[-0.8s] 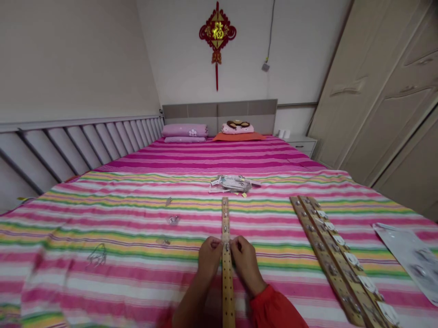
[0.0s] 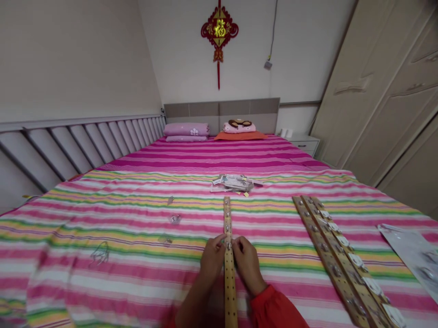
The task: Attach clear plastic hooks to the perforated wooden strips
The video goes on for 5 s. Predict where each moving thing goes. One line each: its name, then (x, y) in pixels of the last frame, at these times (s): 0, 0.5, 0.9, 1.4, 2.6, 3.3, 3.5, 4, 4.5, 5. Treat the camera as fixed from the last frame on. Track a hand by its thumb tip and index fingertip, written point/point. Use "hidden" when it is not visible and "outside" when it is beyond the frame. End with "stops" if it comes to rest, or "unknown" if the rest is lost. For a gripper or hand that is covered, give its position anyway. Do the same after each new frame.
clear plastic adhesive hook: (167, 240) (167, 240) hidden hidden (218, 292) (219, 297) (223, 302) (224, 301) (224, 301) (229, 309)
left hand: (225, 243)/(226, 235) (227, 243)/(225, 234) (173, 242)/(175, 238) (167, 240)/(171, 241) (216, 297)/(214, 282) (224, 307)/(225, 313) (230, 322)/(231, 319) (222, 311)/(222, 308) (223, 309)/(220, 315) (228, 327)/(231, 318)
right hand: (233, 239)/(235, 249) (231, 240)/(233, 250) (237, 240)/(236, 247) (239, 241)/(236, 245) (231, 301)/(231, 308) (228, 319)/(228, 316) (232, 314)/(231, 311) (238, 306)/(232, 308) (235, 314)/(233, 306) (237, 322)/(224, 315)

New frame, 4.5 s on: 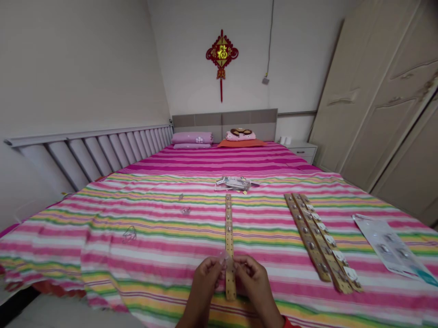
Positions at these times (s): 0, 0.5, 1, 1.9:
clear plastic adhesive hook: (226, 262) (229, 266) (232, 261) (230, 245)
left hand: (225, 258)/(223, 267) (228, 270)/(230, 265) (230, 252)/(227, 255) (228, 237)/(226, 240)
right hand: (233, 261)/(232, 262) (234, 265)/(225, 261) (239, 248)/(241, 260) (233, 237)/(233, 246)

